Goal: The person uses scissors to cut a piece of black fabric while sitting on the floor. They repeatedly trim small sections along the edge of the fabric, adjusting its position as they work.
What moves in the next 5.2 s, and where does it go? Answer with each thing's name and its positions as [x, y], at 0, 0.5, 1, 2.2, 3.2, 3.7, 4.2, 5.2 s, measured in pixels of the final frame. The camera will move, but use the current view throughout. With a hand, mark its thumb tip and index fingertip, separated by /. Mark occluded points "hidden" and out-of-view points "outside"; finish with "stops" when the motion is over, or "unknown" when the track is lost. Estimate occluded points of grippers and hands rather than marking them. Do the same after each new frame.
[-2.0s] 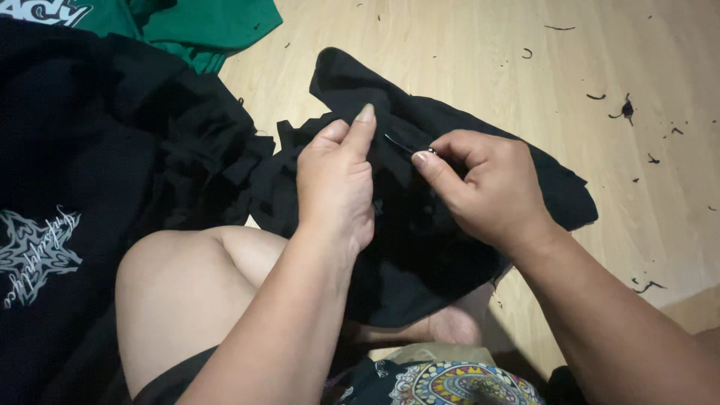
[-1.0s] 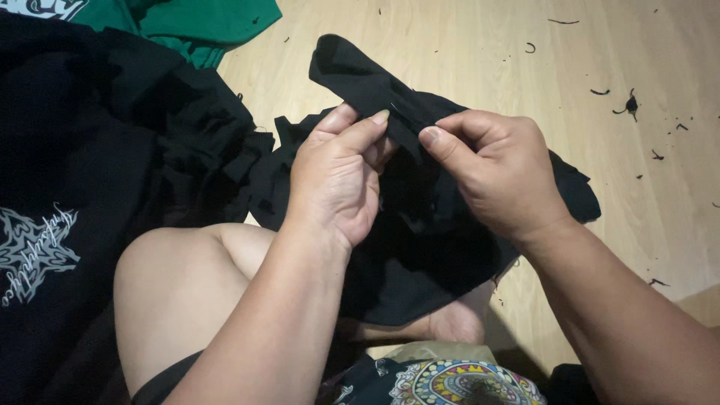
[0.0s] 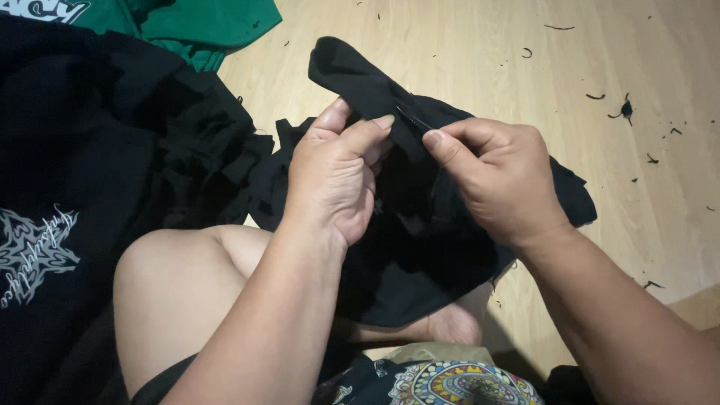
small black thread snips: [425, 129] [417, 141] [411, 140] [415, 125] [433, 131] [430, 137] [424, 146] [432, 139]
left hand: [391, 119]/[376, 100] [389, 134]/[371, 128] [383, 131]/[368, 136] [372, 110]/[349, 109] [374, 111]/[368, 80] [374, 112]/[379, 88] [375, 96]/[373, 103] [383, 100]/[365, 115]
right hand: [430, 136]/[428, 148] [420, 148]/[427, 158] [414, 147]/[422, 155] [422, 132]/[433, 147] [442, 133]/[446, 140] [441, 141]/[443, 149] [433, 151]/[435, 158] [437, 141]/[445, 158]

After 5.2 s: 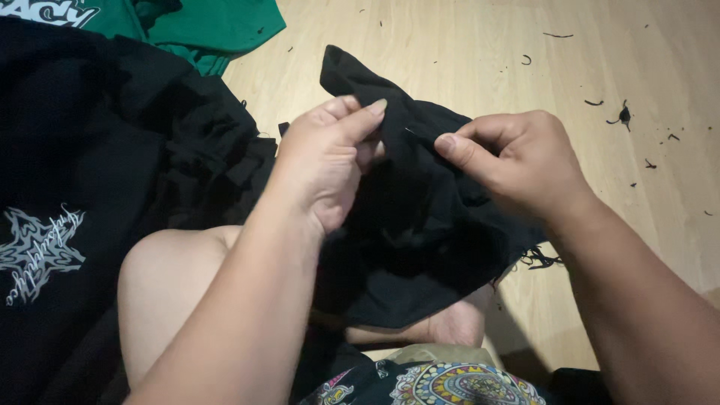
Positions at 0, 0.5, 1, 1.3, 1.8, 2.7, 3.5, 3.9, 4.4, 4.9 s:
left hand: [386, 102]/[368, 117] [412, 133]/[401, 115] [400, 119]/[378, 142] [393, 121]/[363, 157] [405, 129]/[395, 127] [391, 125]/[377, 129] [407, 126]/[385, 124] [405, 129]/[382, 126] [395, 123]/[368, 156] [392, 121]/[362, 159]

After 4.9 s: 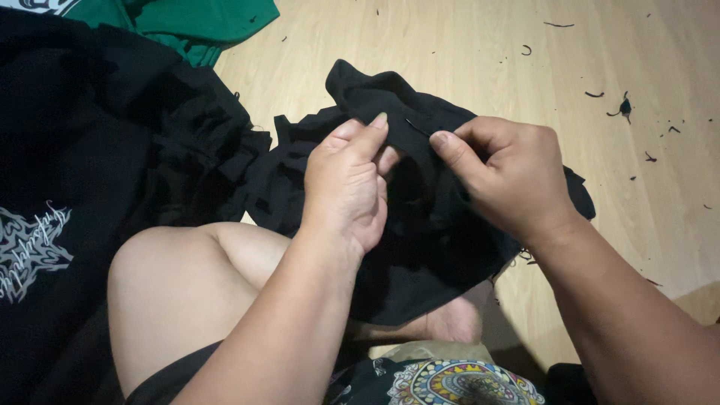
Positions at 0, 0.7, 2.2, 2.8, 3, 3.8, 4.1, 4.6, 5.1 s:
small black thread snips: [431, 136] [426, 135] [422, 147] [421, 139] [426, 135] [433, 136] [445, 139] [451, 143] [458, 142]
left hand: [389, 114]/[358, 154] [395, 120]/[353, 161] [380, 108]/[380, 131] [397, 127]/[375, 146] [396, 126]/[379, 138] [406, 151]/[364, 170] [392, 125]/[385, 153] [418, 130]/[392, 155] [424, 149]/[420, 160]
right hand: [438, 138]/[446, 156] [430, 137]/[440, 164] [428, 148]/[438, 162] [425, 141]/[433, 159] [430, 137]/[450, 173] [416, 150]/[421, 159] [428, 149]/[430, 157] [449, 159]/[454, 161] [451, 151]/[442, 158]

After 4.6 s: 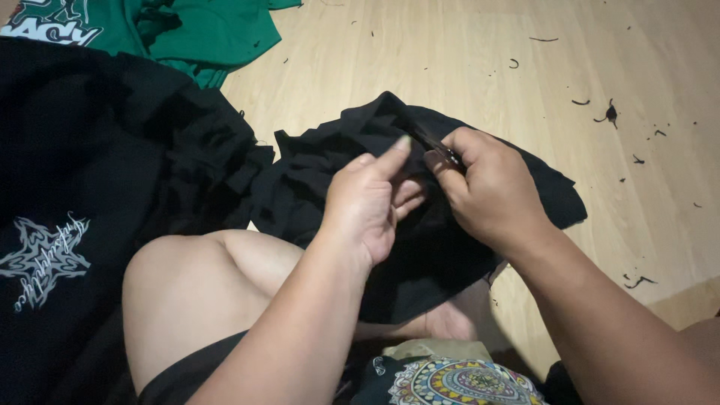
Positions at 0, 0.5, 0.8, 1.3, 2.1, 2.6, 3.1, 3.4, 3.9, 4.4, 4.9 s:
small black thread snips: [440, 149] [446, 148] [445, 147] [443, 156] [438, 127] [428, 130] [422, 135] [426, 135] [428, 157] [443, 143] [440, 142]
left hand: [409, 138]/[386, 162] [417, 156]/[413, 166] [408, 153]/[409, 169] [406, 162]/[407, 178] [391, 122]/[384, 132] [389, 114]/[358, 124] [404, 125]/[384, 112] [408, 127]/[401, 126] [371, 96]/[361, 136] [397, 120]/[345, 140] [401, 129]/[367, 115]
right hand: [439, 163]/[444, 165] [440, 156]/[433, 162] [436, 156]/[431, 162] [426, 171]/[421, 168] [430, 149]/[426, 124] [432, 135]/[429, 144] [424, 140]/[425, 156] [430, 138]/[438, 173] [421, 180]/[427, 178] [435, 159]/[439, 166] [439, 152]/[443, 154]

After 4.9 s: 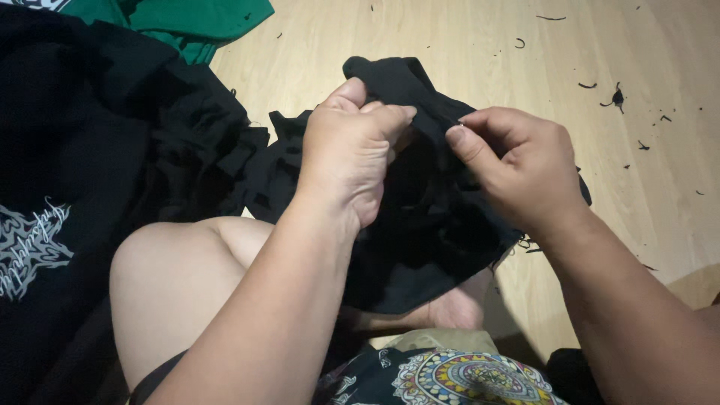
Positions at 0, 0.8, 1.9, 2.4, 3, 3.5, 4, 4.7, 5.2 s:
left hand: [413, 107]/[374, 93] [416, 107]/[358, 75] [421, 108]/[375, 68] [422, 114]/[362, 81] [428, 119]/[401, 79] [425, 113]/[422, 94] [413, 97]/[413, 93] [421, 110]/[416, 107] [408, 86]/[389, 76]
right hand: [452, 133]/[454, 136] [457, 136]/[459, 141] [459, 132]/[458, 144] [460, 133]/[463, 157] [454, 128]/[458, 153] [453, 129]/[455, 154] [454, 131]/[455, 153] [451, 127]/[450, 151] [458, 125]/[460, 142]

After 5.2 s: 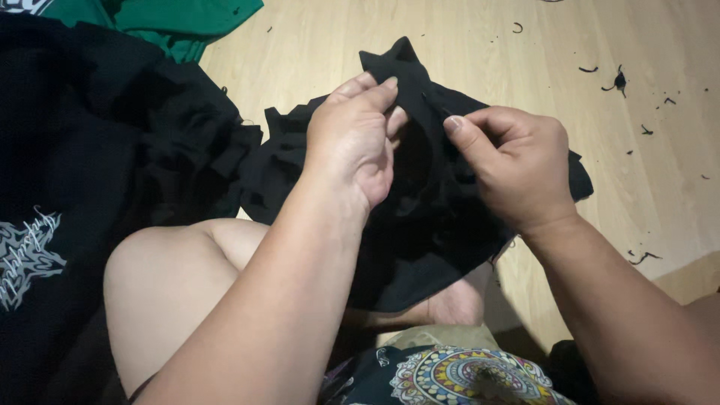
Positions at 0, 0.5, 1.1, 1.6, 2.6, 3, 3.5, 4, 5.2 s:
small black thread snips: [447, 117] [449, 116] [445, 110] [462, 97] [441, 118] [439, 112] [479, 92] [454, 109] [445, 117]
left hand: [397, 82]/[378, 71] [419, 92]/[411, 73] [425, 95]/[410, 84] [426, 99]/[417, 79] [416, 94]/[408, 86] [422, 99]/[417, 92] [420, 101]/[417, 91] [430, 115]/[398, 152] [378, 76]/[356, 78]
right hand: [450, 121]/[453, 138] [451, 120]/[452, 134] [449, 114]/[450, 130] [467, 101]/[463, 134] [444, 121]/[447, 133] [445, 115]/[448, 139] [488, 89]/[465, 119] [432, 132]/[435, 135] [452, 122]/[440, 130]

